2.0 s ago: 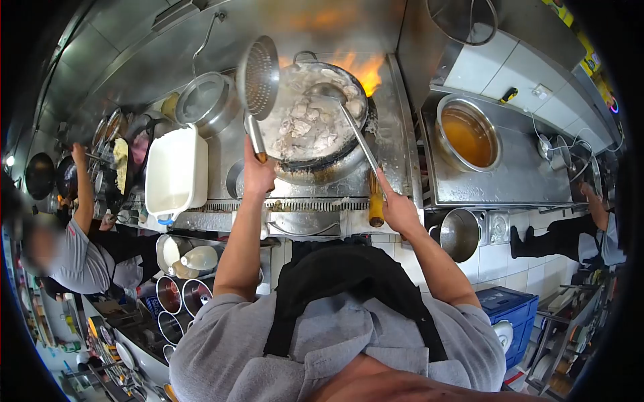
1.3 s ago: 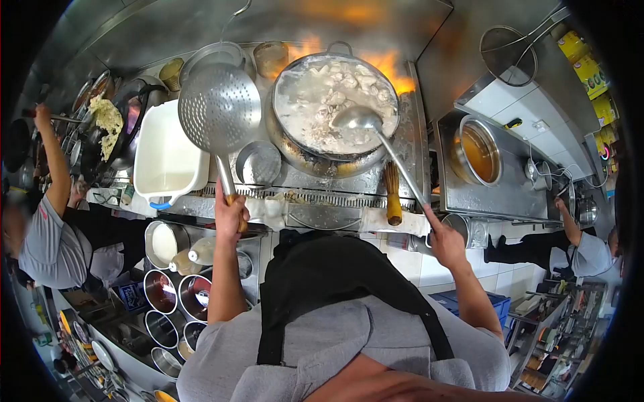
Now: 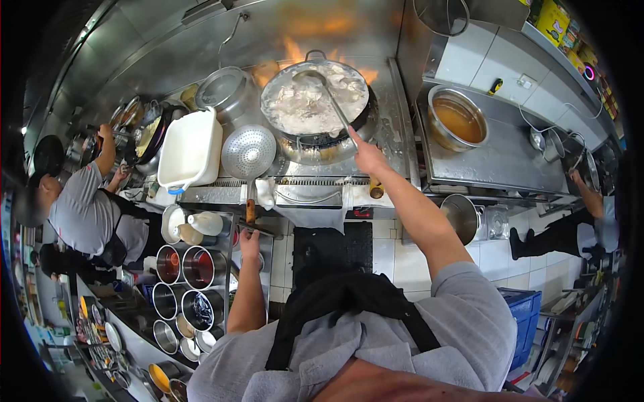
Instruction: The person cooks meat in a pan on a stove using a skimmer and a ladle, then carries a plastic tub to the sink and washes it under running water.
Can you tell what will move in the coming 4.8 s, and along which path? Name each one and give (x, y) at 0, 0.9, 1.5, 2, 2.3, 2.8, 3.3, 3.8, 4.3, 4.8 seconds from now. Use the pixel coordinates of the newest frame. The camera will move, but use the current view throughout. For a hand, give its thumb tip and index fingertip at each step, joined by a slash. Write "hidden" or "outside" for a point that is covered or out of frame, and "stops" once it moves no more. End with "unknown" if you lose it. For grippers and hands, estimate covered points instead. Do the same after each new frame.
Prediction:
long-handled metal ladle: (336, 107) (299, 99) (342, 109) (319, 120) (301, 124) (378, 113) (406, 124) (345, 118) (284, 126) (262, 110)
left hand: (257, 230)/(248, 227) (257, 209)/(259, 211) (248, 210)/(256, 211) (239, 220)/(247, 220) (233, 219)/(241, 218) (243, 213)/(246, 212) (243, 209)/(242, 204) (237, 219)/(236, 213) (236, 227)/(235, 223) (234, 205)/(234, 200)
right hand: (361, 156)/(353, 127) (323, 137)/(319, 111) (367, 152)/(375, 135) (349, 163)/(352, 146) (326, 153)/(321, 142) (402, 173)/(401, 153) (410, 202)/(421, 174) (368, 174)/(374, 152) (304, 163)/(311, 146) (266, 134)/(271, 127)

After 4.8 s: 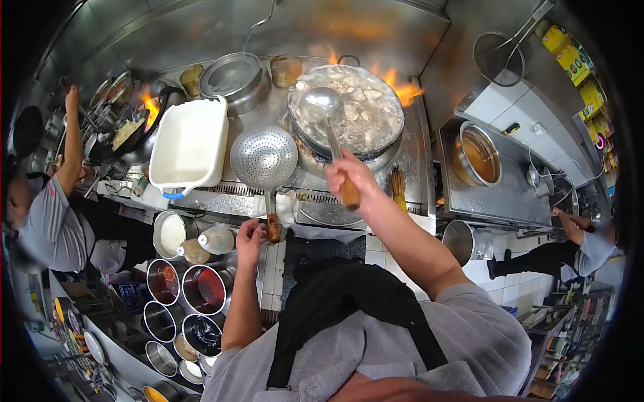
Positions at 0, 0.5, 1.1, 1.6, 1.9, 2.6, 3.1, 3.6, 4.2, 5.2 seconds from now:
perforated metal skimmer: (265, 165) (265, 165) (265, 165) (265, 165) (265, 165) (265, 165) (265, 165) (265, 165) (270, 165) (239, 119)
long-handled metal ladle: (329, 129) (437, 119) (467, 168) (425, 153) (408, 153) (339, 147) (344, 121) (453, 162) (474, 143) (338, 114)
left hand: (260, 228)/(258, 221) (273, 230)/(270, 222) (282, 229)/(282, 211) (271, 251)/(269, 233) (255, 260)/(251, 242) (252, 254)/(249, 233) (255, 244)/(254, 224) (265, 226)/(260, 217) (287, 212)/(281, 211) (252, 205)/(243, 181)
right hand: (334, 161)/(335, 151) (455, 178)/(449, 156) (462, 245)/(471, 219) (440, 221)/(440, 194) (434, 225)/(430, 196) (361, 184)/(358, 166) (380, 156)/(373, 144) (465, 211)/(462, 191) (467, 225)/(480, 198) (417, 135)/(386, 120)

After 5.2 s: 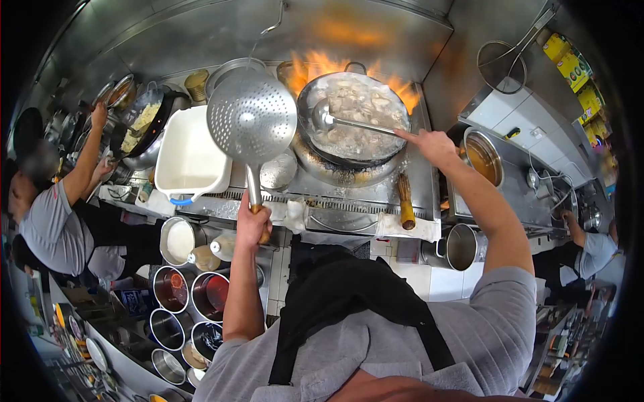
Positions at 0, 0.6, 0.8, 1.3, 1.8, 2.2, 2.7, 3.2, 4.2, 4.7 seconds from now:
perforated metal skimmer: (252, 126) (318, 74) (319, 81) (337, 93) (336, 82) (354, 79) (320, 71) (320, 97) (329, 94) (362, 103)
long-handled metal ladle: (352, 123) (403, 98) (399, 104) (373, 119) (394, 113) (410, 116) (402, 132) (408, 113) (377, 102) (407, 112)
left hand: (269, 212)/(259, 189) (302, 119)/(294, 95) (313, 124)/(301, 103) (337, 131)/(332, 120) (365, 132)/(353, 117) (375, 139)/(364, 117) (327, 131)/(312, 107) (326, 134)/(314, 124) (357, 136)/(347, 130) (363, 139)/(345, 115)
right hand: (428, 144)/(398, 129) (425, 164)/(427, 133) (408, 161)/(412, 134) (384, 150)/(385, 136) (419, 158)/(415, 137) (429, 164)/(429, 141) (428, 200)/(429, 170) (416, 162)/(422, 138) (413, 143)/(404, 118) (428, 159)/(426, 135)

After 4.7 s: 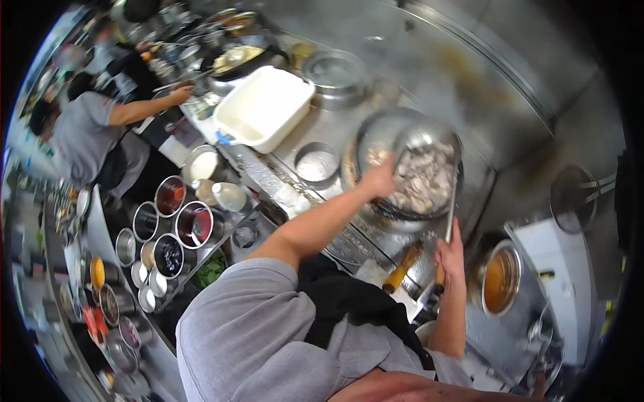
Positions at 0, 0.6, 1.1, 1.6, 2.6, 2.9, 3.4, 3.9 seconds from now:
long-handled metal ladle: (455, 186) (445, 192) (432, 199) stops
white plastic tub with blue handle: (264, 109) (264, 109) (265, 104) (253, 78) (402, 253) (448, 326) (444, 395) outside
left hand: (391, 183)/(389, 152) (318, 142)/(304, 122) (228, 124)/(229, 125) (196, 100)/(192, 93) (283, 274)/(294, 206) (442, 336)/(480, 291) (477, 391)/(500, 377) outside
right hand: (439, 242)/(455, 219) (430, 255)/(445, 230) (421, 285)/(438, 275) (387, 331)/(403, 324) (351, 400)/(360, 396) outside outside unknown

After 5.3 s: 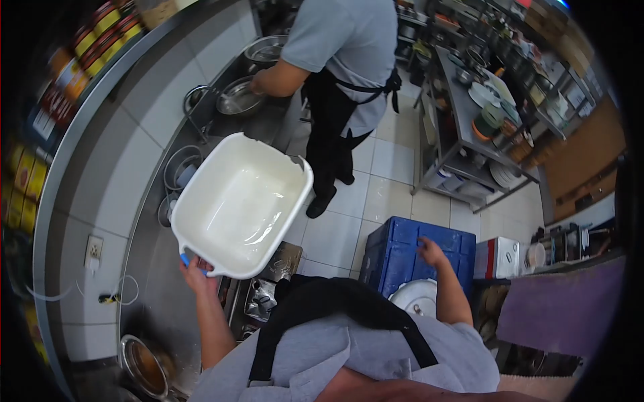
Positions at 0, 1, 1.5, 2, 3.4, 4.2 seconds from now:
white plastic tub with blue handle: (241, 205) (232, 205) (236, 197) (239, 189) (227, 193) (226, 206)
left hand: (196, 256)/(184, 252) (183, 252)/(176, 247) unknown
right hand: (419, 251)/(418, 240) (410, 247)/(400, 237) unknown

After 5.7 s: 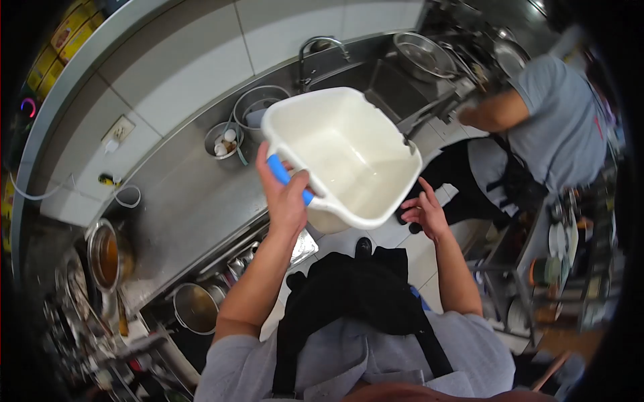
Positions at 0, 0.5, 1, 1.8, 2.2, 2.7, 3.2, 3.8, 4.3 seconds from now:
white plastic tub with blue handle: (342, 158) (403, 98) (366, 85) (365, 100) (366, 95) (358, 94) stops
blue sponge: (256, 119) (256, 119) (256, 119) (251, 125) (323, 86) (369, 104) (344, 117) (370, 124) (341, 118)
left hand: (304, 173)/(269, 143) (360, 109)/(336, 100) (340, 99)/(323, 85) (336, 117)/(319, 112) (338, 118)/(320, 110) (338, 117)/(321, 110) (337, 117)/(318, 111) stops
right hand: (423, 191)/(420, 180) (466, 103)/(459, 91) (411, 100)/(408, 98) (264, 125)/(243, 119) (329, 87)/(318, 81) (370, 103)/(365, 97) (351, 129)/(341, 123) (376, 125)/(363, 118) (352, 127)/(341, 119)

